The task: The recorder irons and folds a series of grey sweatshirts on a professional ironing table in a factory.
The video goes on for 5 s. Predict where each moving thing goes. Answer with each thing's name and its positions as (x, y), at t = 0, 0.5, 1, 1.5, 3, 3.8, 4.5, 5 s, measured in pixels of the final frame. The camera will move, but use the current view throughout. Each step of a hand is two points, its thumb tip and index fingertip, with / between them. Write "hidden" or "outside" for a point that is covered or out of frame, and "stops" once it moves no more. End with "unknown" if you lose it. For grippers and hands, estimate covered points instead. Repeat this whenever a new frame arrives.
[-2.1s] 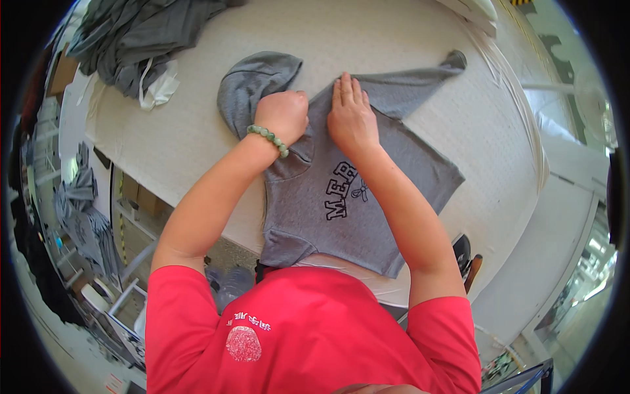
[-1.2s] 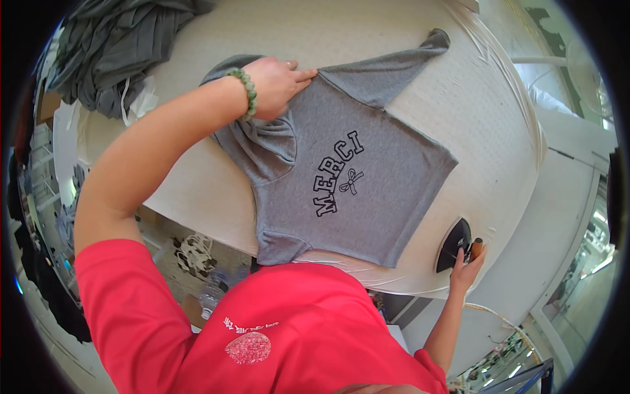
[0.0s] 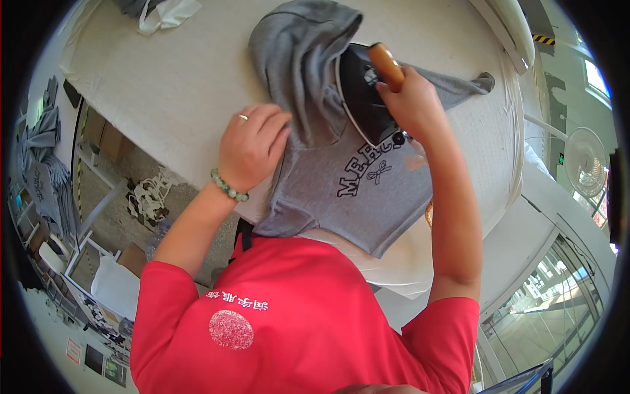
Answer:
grey MERCI hooded sweatshirt: (366, 163) (362, 169) (361, 167) (359, 169) (363, 165) (357, 183) (357, 183) (358, 169)
steam iron with wooden handle: (372, 91) (406, 153) (406, 153) (406, 153) (406, 153) (403, 143) (323, 174) (290, 177)
left hand: (283, 130)/(282, 121) (283, 201)/(273, 198) (285, 185)/(277, 182) (282, 187)/(275, 188) unknown
right hand: (378, 91)/(393, 83) (333, 142)/(321, 129) (303, 131)/(298, 127) (301, 122)/(295, 118) (304, 202)/(309, 198) (408, 167)/(427, 155) (323, 195)/(335, 171) (292, 196)/(290, 173)

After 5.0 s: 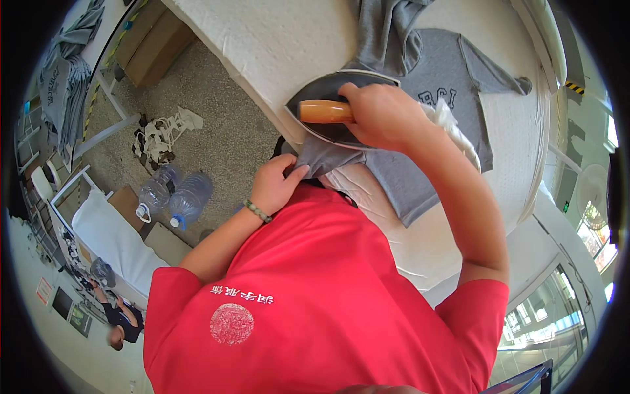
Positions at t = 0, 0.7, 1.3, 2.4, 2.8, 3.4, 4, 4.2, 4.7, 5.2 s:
grey MERCI hooded sweatshirt: (418, 108) (423, 118) (428, 111) (423, 112) (434, 117) (422, 111) (442, 106) (445, 106) (441, 111) (434, 119)
steam iron with wooden handle: (340, 110) (414, 154) (398, 151) (407, 148) (377, 159) (401, 128) (441, 114) (440, 114) (470, 155) (457, 208)
left hand: (303, 168)/(295, 166) (327, 111)/(315, 101) (315, 142)/(300, 142) (367, 179)/(377, 171) (371, 137)/(372, 133) (471, 82)/(476, 83) (479, 77)/(479, 69) (479, 78)/(480, 69) (475, 72)/(478, 68) (455, 152)/(478, 137)
right hand: (349, 114)/(351, 93) (428, 167)/(441, 150) (420, 160)/(428, 150) (429, 164)/(440, 157) (388, 183)/(406, 163) (420, 143)/(431, 130) (461, 127)/(471, 118) (462, 128)/(472, 118) (485, 158)/(493, 163) (476, 212)/(473, 216)

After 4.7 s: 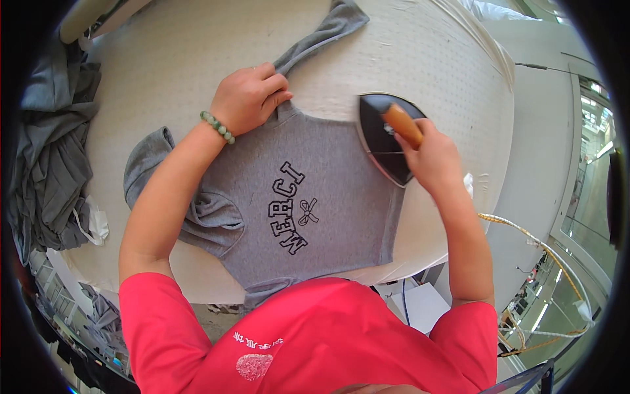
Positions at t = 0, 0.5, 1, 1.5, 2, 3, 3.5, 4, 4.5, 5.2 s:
steam iron with wooden handle: (392, 134) (448, 176) (455, 189) (405, 154) (414, 205) (350, 284) (421, 263) (417, 225) (439, 168) (426, 174)
left hand: (284, 97)/(280, 89) (368, 169)/(371, 128) (371, 173)/(371, 139) (374, 231)/(373, 202) (381, 251)/(389, 229) (282, 286)/(284, 283) (317, 271)/(320, 263) (320, 236)/(314, 217) (318, 239)/(315, 219) (316, 239)/(313, 219)
right hand: (398, 141)/(414, 128) (453, 167)/(456, 167) (446, 167)/(449, 156) (385, 131)/(388, 119) (405, 180)/(404, 166) (351, 269)/(355, 258) (420, 254)/(430, 237) (408, 213)/(412, 197) (422, 142)/(430, 136) (414, 144)/(418, 135)

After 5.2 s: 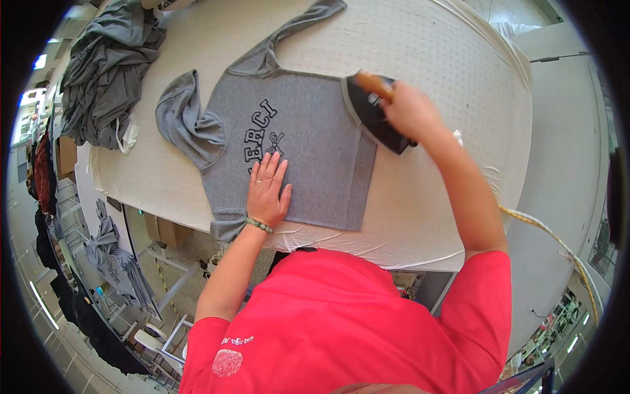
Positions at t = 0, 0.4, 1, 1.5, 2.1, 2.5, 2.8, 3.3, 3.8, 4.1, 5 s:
grey MERCI hooded sweatshirt: (266, 142) (266, 142) (277, 192) (250, 205) (92, 276) (95, 302) (106, 307) (106, 285) (120, 265) (115, 269) (113, 272)
steam iron with wooden handle: (377, 108) (435, 167) (443, 193) stops
left hand: (287, 185)/(285, 161) (206, 192)/(191, 189) (230, 252)/(238, 260) (222, 272)/(227, 275) (117, 328)/(118, 328) (122, 348)/(120, 348) (132, 346)/(130, 347) (108, 300)/(102, 304) (129, 286)/(122, 284) (101, 256)/(98, 252) (154, 291)/(145, 287)
right hand: (386, 101)/(395, 97) (447, 167)/(455, 157) (272, 120)/(265, 109) (238, 131)/(250, 130) (57, 206)/(60, 200) (69, 254)/(69, 250) (88, 266)/(92, 263) (82, 247)/(78, 238) (129, 259)/(125, 248) (134, 257)/(128, 250) (133, 255)/(128, 247)

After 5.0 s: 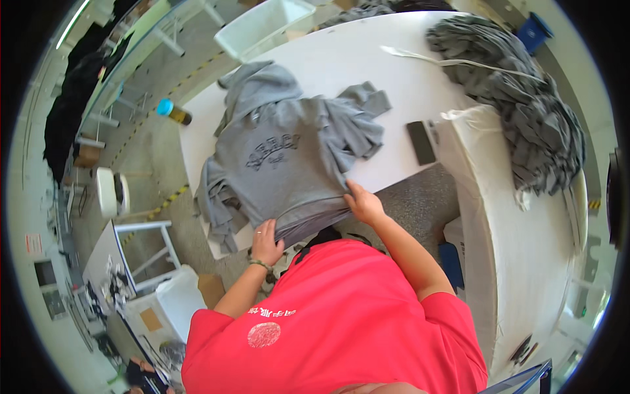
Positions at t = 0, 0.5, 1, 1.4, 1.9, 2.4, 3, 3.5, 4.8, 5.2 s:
grey MERCI hooded sweatshirt: hidden hidden hidden (542, 120) (585, 233) (566, 322) (591, 305) (567, 333) (566, 316) (551, 313)
left hand: (281, 240)/(272, 220) (399, 244)/(402, 230) (532, 193)/(538, 185) (553, 106)/(551, 103) (599, 246)/(598, 250) unknown
right hand: (349, 195)/(349, 179) (444, 308)/(442, 309) (420, 337)/(418, 336) (442, 339)/(441, 336) (424, 359)/(420, 359) (558, 349)/(564, 348) unknown

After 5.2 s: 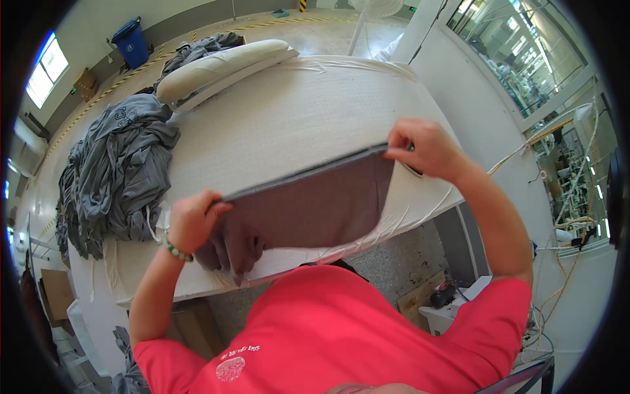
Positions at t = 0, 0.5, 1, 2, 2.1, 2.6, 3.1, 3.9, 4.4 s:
grey MERCI hooded sweatshirt: (281, 217) (313, 193) (269, 196) (295, 209) (295, 209) (297, 207) (290, 213) stops
left hand: (225, 208)/(217, 198) (295, 241)/(289, 236) (211, 195)/(210, 184) (319, 249)/(319, 238) (323, 230)/(323, 218) (337, 197)/(329, 181) (360, 199)/(362, 181) (354, 220)/(345, 198) (354, 217)/(344, 196)
right hand: (394, 151)/(401, 143) (412, 157)/(409, 156) (333, 120)/(329, 121) (373, 177)/(369, 171) (368, 171)/(366, 162) (346, 160)/(354, 159) (353, 168)/(361, 168) (374, 194)/(368, 172) (417, 161)/(420, 150)

